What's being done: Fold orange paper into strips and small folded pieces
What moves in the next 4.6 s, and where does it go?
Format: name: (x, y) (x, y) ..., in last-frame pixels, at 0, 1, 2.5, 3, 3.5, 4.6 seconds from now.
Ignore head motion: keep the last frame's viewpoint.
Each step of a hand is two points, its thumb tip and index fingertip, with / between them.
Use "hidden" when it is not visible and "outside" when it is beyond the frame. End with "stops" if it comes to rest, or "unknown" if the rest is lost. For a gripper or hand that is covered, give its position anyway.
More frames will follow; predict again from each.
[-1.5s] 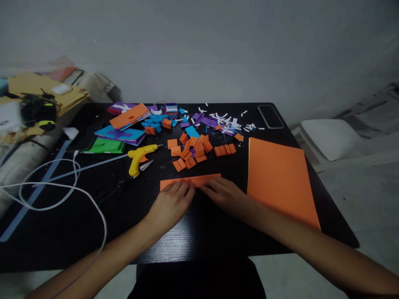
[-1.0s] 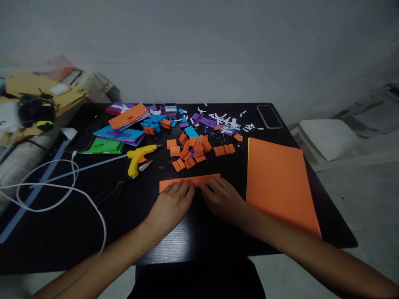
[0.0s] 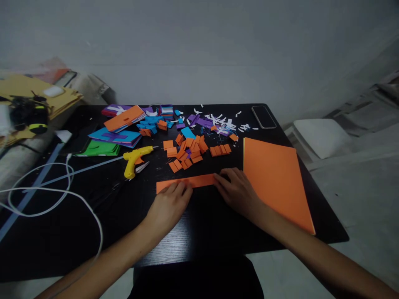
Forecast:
left hand: (181, 192)/(190, 184) (181, 199)/(189, 189) (171, 199)/(167, 192) (190, 195)/(180, 176) (191, 199)/(184, 182) (163, 202)/(167, 186)
right hand: (218, 182)/(214, 176) (207, 193)/(202, 187) (212, 191)/(200, 176) (226, 189)/(213, 173) (226, 189)/(213, 173) (193, 197)/(182, 188)

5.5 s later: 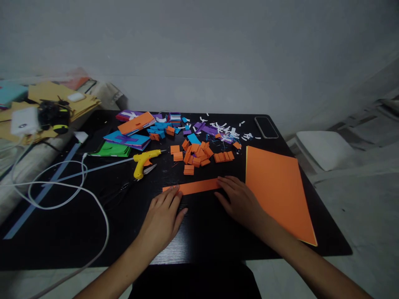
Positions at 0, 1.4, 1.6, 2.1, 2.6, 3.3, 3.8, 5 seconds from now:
folded orange paper strip: (192, 188) (195, 187) (197, 188) (195, 184) (199, 189) (199, 184) (201, 185) (202, 189)
left hand: (184, 208)/(183, 195) (195, 189)/(195, 185) (196, 187)/(196, 188) (194, 171)/(188, 177) (203, 186)/(203, 179) (195, 180)/(184, 154) (204, 198)/(200, 162) (201, 194)/(202, 176)
right hand: (217, 192)/(213, 181) (215, 184)/(212, 182) (214, 181)/(212, 181) (198, 185)/(193, 172) (200, 185)/(202, 181) (202, 182)/(202, 178) (203, 186)/(205, 174) (200, 200)/(199, 185)

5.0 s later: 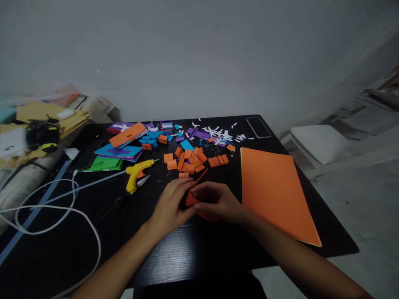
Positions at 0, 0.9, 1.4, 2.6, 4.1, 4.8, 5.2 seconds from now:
folded orange paper strip: (197, 198) (198, 196) (199, 202) (191, 198) (185, 206) stops
left hand: (197, 203)/(196, 184) (189, 188)/(186, 190) (201, 222)/(197, 217) (190, 191)/(192, 184) (192, 195)/(187, 187) (193, 198)/(187, 191) (193, 197)/(186, 190)
right hand: (195, 210)/(193, 194) (199, 192)/(199, 183) (197, 194)/(202, 193) (199, 187)/(201, 190) (200, 200)/(198, 193) stops

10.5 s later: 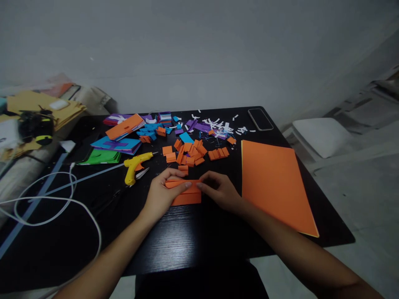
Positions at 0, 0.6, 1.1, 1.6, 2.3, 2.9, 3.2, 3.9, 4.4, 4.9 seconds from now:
folded orange paper strip: (185, 193) (189, 187) (191, 184) (193, 182) (193, 181) (192, 181) (193, 178) (194, 175) (193, 198) (195, 182)
left hand: (191, 184)/(184, 177) (187, 175)/(184, 174) (183, 175)/(178, 174) (185, 174)/(182, 172) (179, 171)/(180, 173) (180, 171)/(179, 171) (183, 172)/(181, 175) (186, 174)/(184, 178) (193, 183)/(188, 187) (188, 177)/(183, 176)
right hand: (196, 185)/(198, 187) (201, 177)/(202, 178) (203, 174)/(204, 176) (205, 172)/(205, 175) (205, 171)/(207, 174) (205, 172)/(206, 174) (207, 169)/(208, 172) (207, 168)/(209, 171) (194, 199)/(193, 182) (198, 189)/(201, 170)

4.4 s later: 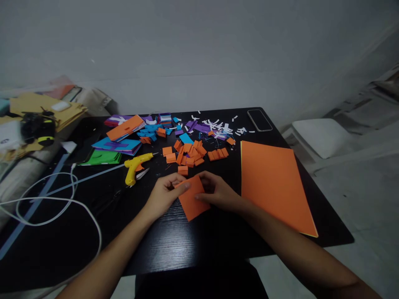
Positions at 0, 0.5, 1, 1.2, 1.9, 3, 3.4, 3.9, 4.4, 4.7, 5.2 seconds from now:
folded orange paper strip: (193, 198) (194, 182) (189, 183) (190, 184) (190, 185) (189, 182) (192, 181) (197, 192) (198, 191) (198, 192) (198, 196)
left hand: (192, 183)/(188, 187) (187, 177)/(183, 176) (180, 174)/(180, 177) (179, 173)/(179, 177) (179, 174)/(179, 177) (177, 173)/(177, 176) (179, 177)/(178, 177) (193, 196)/(197, 180) (193, 196)/(200, 179) (189, 196)/(199, 179) (188, 198)/(198, 181)
right hand: (193, 199)/(193, 183) (198, 189)/(201, 170) (203, 176)/(206, 175) (203, 175)/(206, 175) (204, 174)/(208, 170) (205, 174)/(207, 174) (206, 174)/(213, 167) (201, 182)/(206, 174) (202, 182)/(202, 179) (202, 182)/(202, 180) (202, 184)/(201, 183)

